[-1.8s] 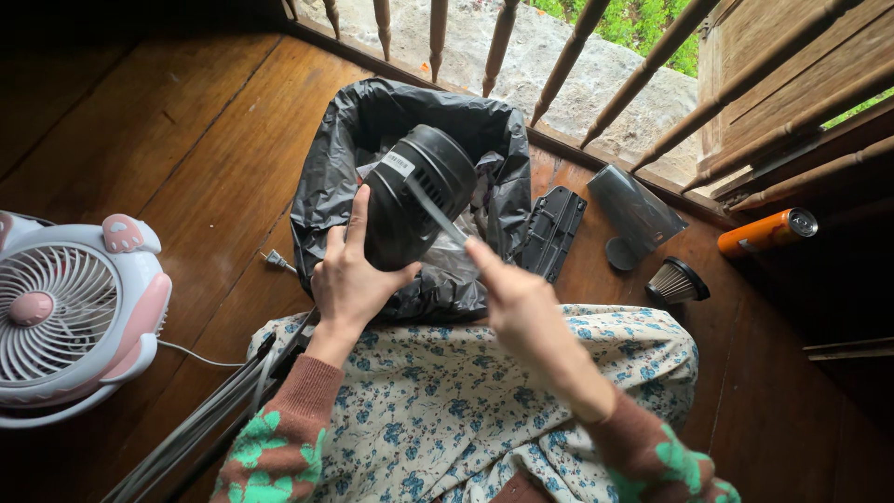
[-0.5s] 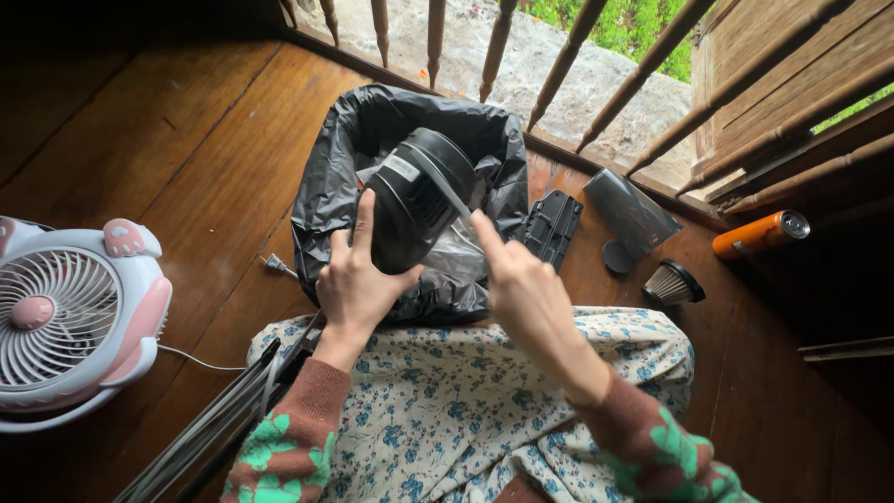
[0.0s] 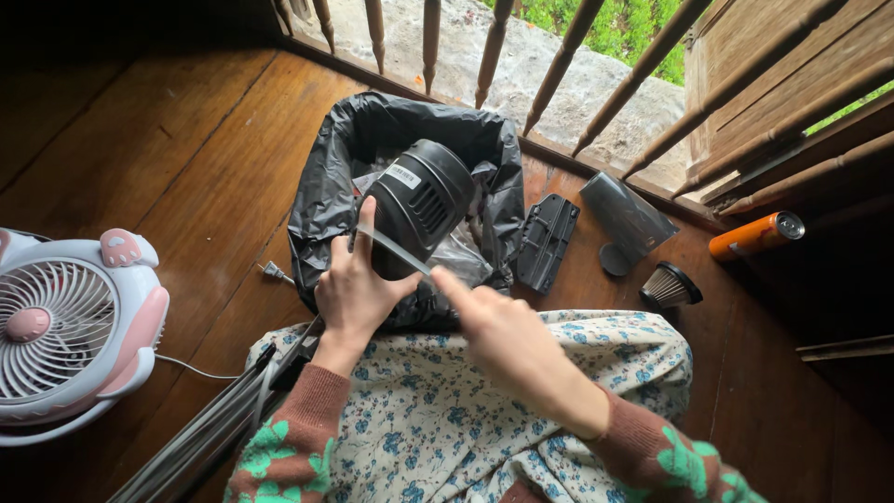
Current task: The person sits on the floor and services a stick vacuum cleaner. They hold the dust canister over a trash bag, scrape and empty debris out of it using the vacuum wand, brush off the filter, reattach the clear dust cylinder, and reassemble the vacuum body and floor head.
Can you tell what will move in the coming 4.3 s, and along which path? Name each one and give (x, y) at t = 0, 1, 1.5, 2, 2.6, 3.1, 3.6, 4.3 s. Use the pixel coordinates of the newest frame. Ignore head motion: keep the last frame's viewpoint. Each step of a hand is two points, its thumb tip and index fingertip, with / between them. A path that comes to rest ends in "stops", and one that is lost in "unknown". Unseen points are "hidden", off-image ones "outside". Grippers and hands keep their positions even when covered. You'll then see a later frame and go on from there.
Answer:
narrow gray cleaning brush: (416, 264) (468, 270) (488, 220) (487, 204) (451, 276) (488, 246) (447, 274) (432, 274)
right hand: (469, 322)/(442, 268) (503, 307)/(488, 267) (508, 262)/(505, 224) (512, 248)/(506, 210) (481, 322)/(474, 280) (511, 293)/(502, 256) (483, 317)/(470, 277) (456, 319)/(453, 280)

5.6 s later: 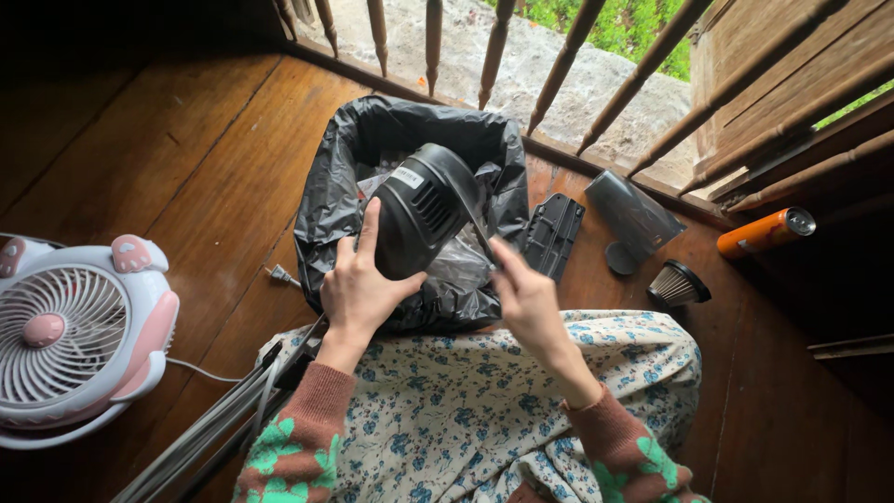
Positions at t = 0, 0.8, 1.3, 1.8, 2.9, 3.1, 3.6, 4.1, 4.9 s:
black stick vacuum body: (419, 214) (428, 211) (427, 207) (430, 244) (756, 368) (732, 358) (620, 428) (558, 404) (561, 336)
narrow gray cleaning brush: (482, 232) (505, 219) (530, 196) (511, 234) hidden hidden (646, 463) (607, 434) (601, 372)
box lined with black trash bag: (412, 214) (412, 214) (412, 214) (412, 214) (412, 214) (412, 214) (412, 214) (412, 214) (316, 205)
left hand: (419, 279)/(373, 196) (423, 275)/(382, 192) (427, 272)/(381, 192) (431, 314)/(379, 230) (757, 439)/(721, 323) (732, 428)/(698, 319) outside/(560, 386) (533, 492)/(502, 363) (366, 316)/(356, 290)
right hand: (490, 271)/(490, 233) (518, 238)/(512, 219) (529, 210)/(539, 197) (482, 233)/(495, 252) (750, 426)/(698, 367) (715, 399)/(679, 360) (625, 476)/(594, 427) (568, 458)/(531, 396) (579, 384)/(526, 355)

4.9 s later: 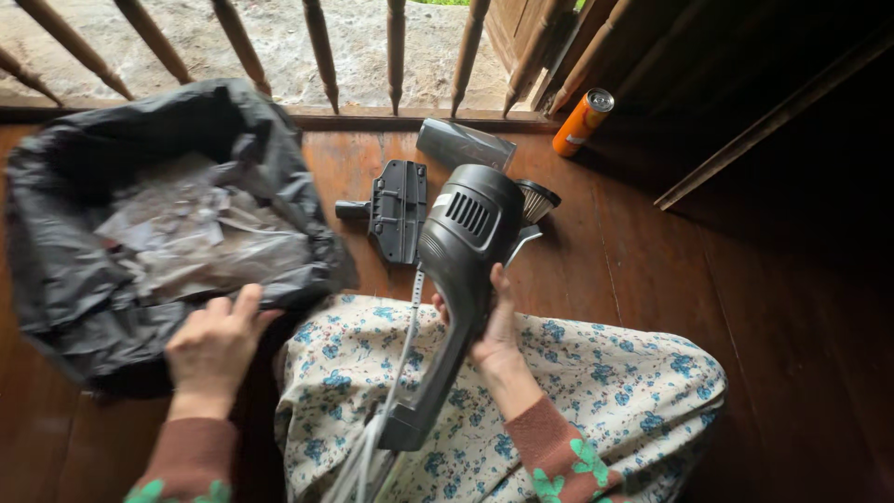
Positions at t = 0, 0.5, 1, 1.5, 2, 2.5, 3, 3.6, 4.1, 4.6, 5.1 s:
black stick vacuum body: (468, 235) (431, 186) (459, 160) (729, 125) outside outside (519, 179) (504, 205) (503, 215) (508, 216) (508, 227)
narrow gray cleaning brush: (514, 249) (465, 217) (499, 195) hidden hidden hidden (552, 126) (517, 160) (533, 175) (541, 174) (534, 183)
box lined with black trash bag: (175, 235) (78, 205) (112, 206) stops
left hand: (274, 311)/(249, 289) (121, 288)/(79, 263) (297, 297)/(309, 248) (492, 182)/(516, 153) (817, 172)/outside outside/(808, 62) (528, 211)/(505, 197) (518, 226)/(506, 225) (520, 233)/(508, 235) (476, 255)/(471, 255) (473, 233)/(452, 221)
right hand: (498, 266)/(448, 270) (444, 216)/(400, 222) (472, 187)/(445, 188) (765, 174)/(673, 129) outside outside (552, 175)/(567, 166) (519, 192)/(529, 192) (531, 197)/(551, 195) (533, 182)/(548, 187) (538, 190)/(543, 199)

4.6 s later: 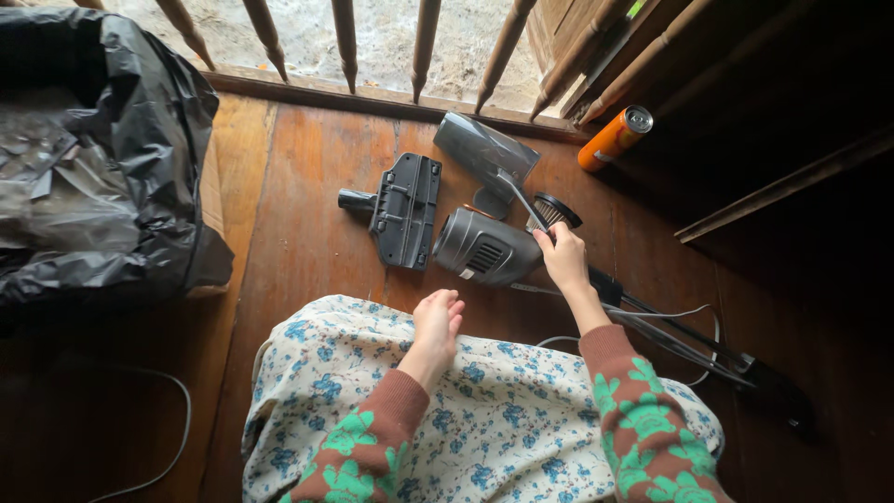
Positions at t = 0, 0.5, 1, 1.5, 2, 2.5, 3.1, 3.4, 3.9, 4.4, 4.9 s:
black stick vacuum body: (496, 251) (494, 265) (499, 249) (484, 229) (484, 229) (484, 229) (484, 229) (484, 229) (484, 229) (484, 229) (473, 231)
narrow gray cleaning brush: (536, 217) (528, 224) (526, 208) (420, 194) (314, 204) (293, 227) (288, 237) stops
round dark foam filter pad: (490, 203) (490, 203) (490, 203) (490, 203) (490, 203) (490, 203) (490, 203) (490, 203) (475, 185) (465, 156) (411, 177)
left hand: (456, 286)/(452, 283) (455, 265)/(435, 247) (467, 255)/(444, 244) (424, 236)/(423, 227) (326, 218)/(314, 218) (298, 240)/(294, 241) (443, 181)/(445, 179) (432, 179)/(438, 175) (436, 191)/(444, 182) (432, 174)/(421, 159) (409, 186)/(414, 179)
right hand: (528, 220)/(544, 226) (532, 229)/(537, 237) (519, 217)/(534, 216) (423, 210)/(407, 216) (377, 221)/(365, 228) (422, 239)/(413, 239) (465, 182)/(464, 176) (472, 182)/(480, 173) (473, 196)/(498, 181) (473, 165)/(485, 159) (486, 236)/(504, 208)

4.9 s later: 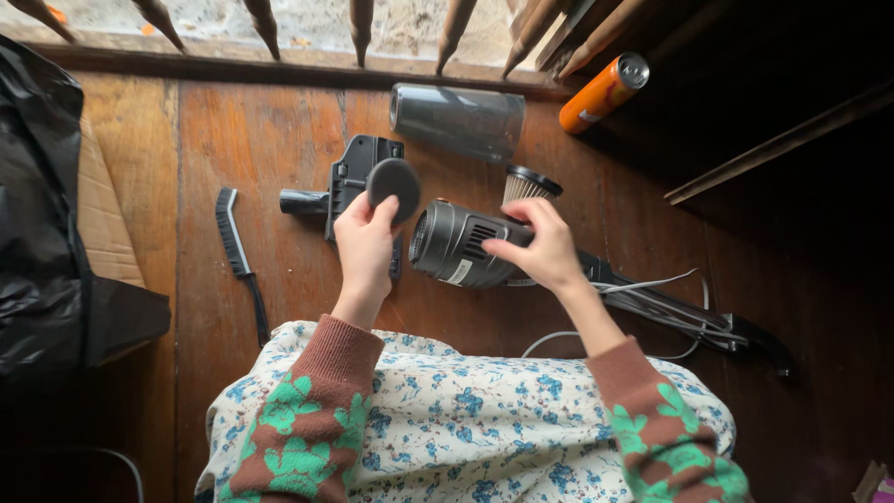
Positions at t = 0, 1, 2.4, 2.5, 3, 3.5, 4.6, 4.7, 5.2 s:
black stick vacuum body: (475, 247) (485, 295) (548, 280) (548, 281) (541, 284) (551, 287) (545, 293) stops
round dark foam filter pad: (394, 189) (376, 261) (464, 271) (463, 276) (458, 281) (473, 282) (452, 284) (458, 286) (464, 295)
left hand: (392, 199)/(397, 188) (371, 242)/(380, 230) (460, 281)/(459, 254) (461, 282)/(460, 258) (445, 275)/(455, 254) (466, 292)/(467, 266) (436, 262)/(449, 264) (446, 270)/(455, 267) (481, 312)/(466, 264)
right hand: (489, 249)/(506, 212) (544, 296)/(534, 271) (592, 303)/(609, 277) (592, 302)/(608, 278) (598, 301)/(604, 283) (601, 307)/(613, 287) (602, 316)/(608, 293) stops

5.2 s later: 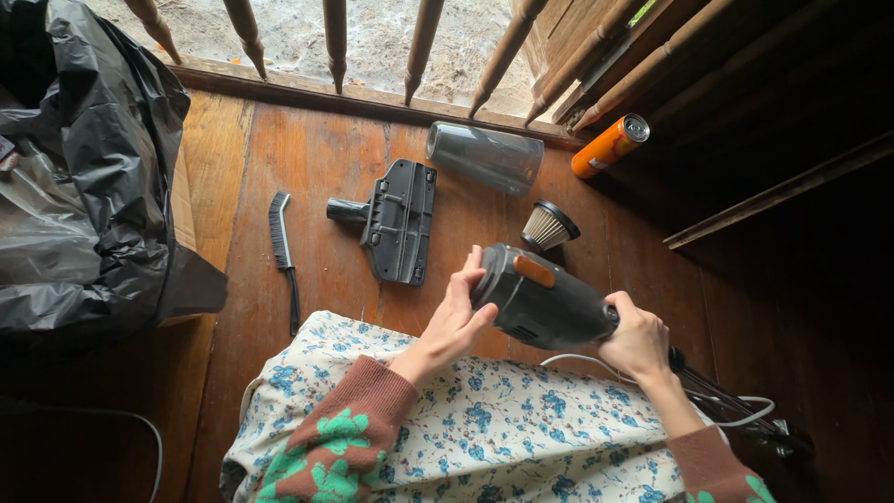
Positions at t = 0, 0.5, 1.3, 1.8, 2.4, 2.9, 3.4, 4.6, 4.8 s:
black stick vacuum body: (548, 300) (539, 307) (514, 299) (503, 306) (511, 297) (512, 279) (517, 262) stops
clear gray dust cylinder: (485, 156) (485, 156) (485, 156) (485, 156) (485, 156) (485, 156) (485, 156) (493, 143) (499, 171)
left hand: (495, 305)/(482, 265) (492, 306)/(479, 245) (473, 276)/(445, 256) (462, 271)/(437, 260) (463, 289)/(443, 272) (462, 284)/(446, 269) (460, 281)/(450, 269) (428, 241)/(432, 231) (388, 230)/(429, 229)
right hand: (599, 328)/(605, 306) (591, 330)/(597, 306) (573, 324)/(573, 303) (558, 329)/(561, 300) (539, 338)/(566, 276) (536, 309)/(575, 250) (559, 270)/(580, 231) (541, 139)/(534, 143) (570, 152)/(559, 157)

